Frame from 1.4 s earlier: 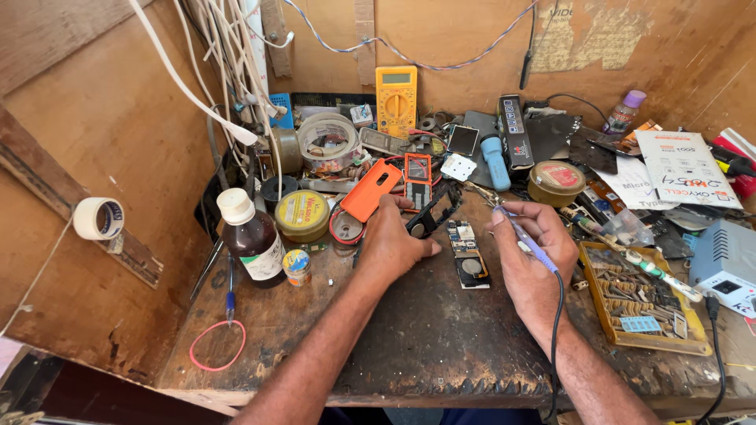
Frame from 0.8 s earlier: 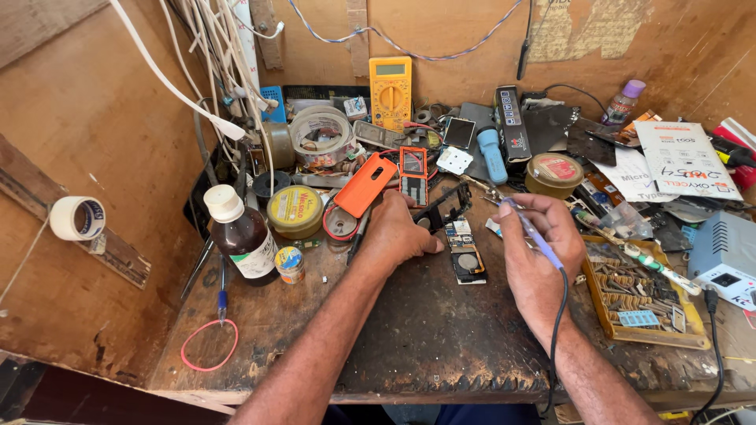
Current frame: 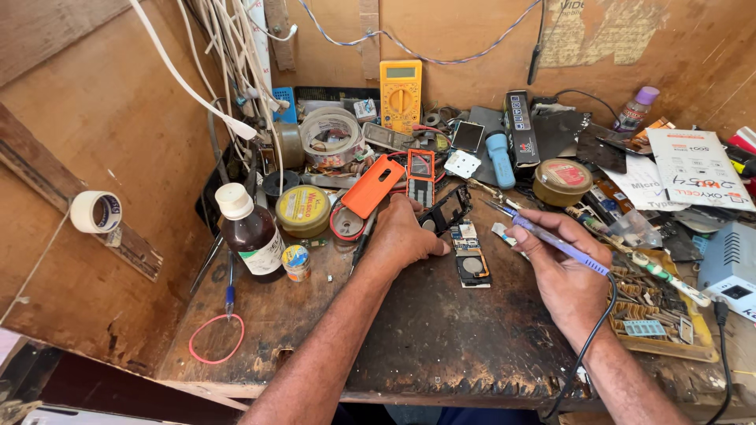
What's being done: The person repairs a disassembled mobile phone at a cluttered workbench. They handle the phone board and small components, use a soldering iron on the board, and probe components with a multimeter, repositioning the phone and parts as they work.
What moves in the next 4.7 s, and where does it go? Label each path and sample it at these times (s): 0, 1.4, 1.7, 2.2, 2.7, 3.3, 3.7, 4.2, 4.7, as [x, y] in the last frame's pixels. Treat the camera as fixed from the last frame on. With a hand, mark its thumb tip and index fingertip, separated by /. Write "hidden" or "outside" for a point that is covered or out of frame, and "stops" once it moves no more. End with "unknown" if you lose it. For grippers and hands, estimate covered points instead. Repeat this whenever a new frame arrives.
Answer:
purple soldering iron: [548, 237] [538, 254] stops
right hand: [519, 231]/[522, 214] [499, 254]/[501, 250] [499, 254]/[500, 250] [498, 254]/[500, 250] [497, 253]/[500, 249] stops

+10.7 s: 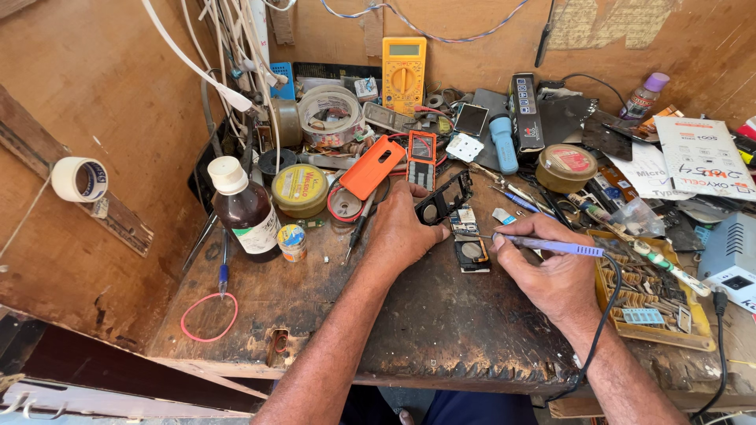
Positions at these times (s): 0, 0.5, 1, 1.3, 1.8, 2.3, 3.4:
purple soldering iron: [539, 243] [539, 244] [543, 243] [542, 240] [543, 241] [546, 242] [663, 235]
black phone housing frame: [445, 198] [445, 198] [445, 198] [443, 198] [439, 197] [431, 195] [422, 188]
left hand: [446, 233]/[421, 195] [447, 233]/[421, 196] [447, 233]/[421, 195] [446, 233]/[419, 193] [445, 229]/[416, 191] [442, 206]/[420, 194] [422, 203]/[415, 188]
right hand: [498, 243]/[500, 236] [499, 243]/[501, 237] [501, 240]/[504, 234] [500, 240]/[505, 231] [501, 239]/[505, 231] [504, 231]/[510, 224] [625, 213]/[636, 205]

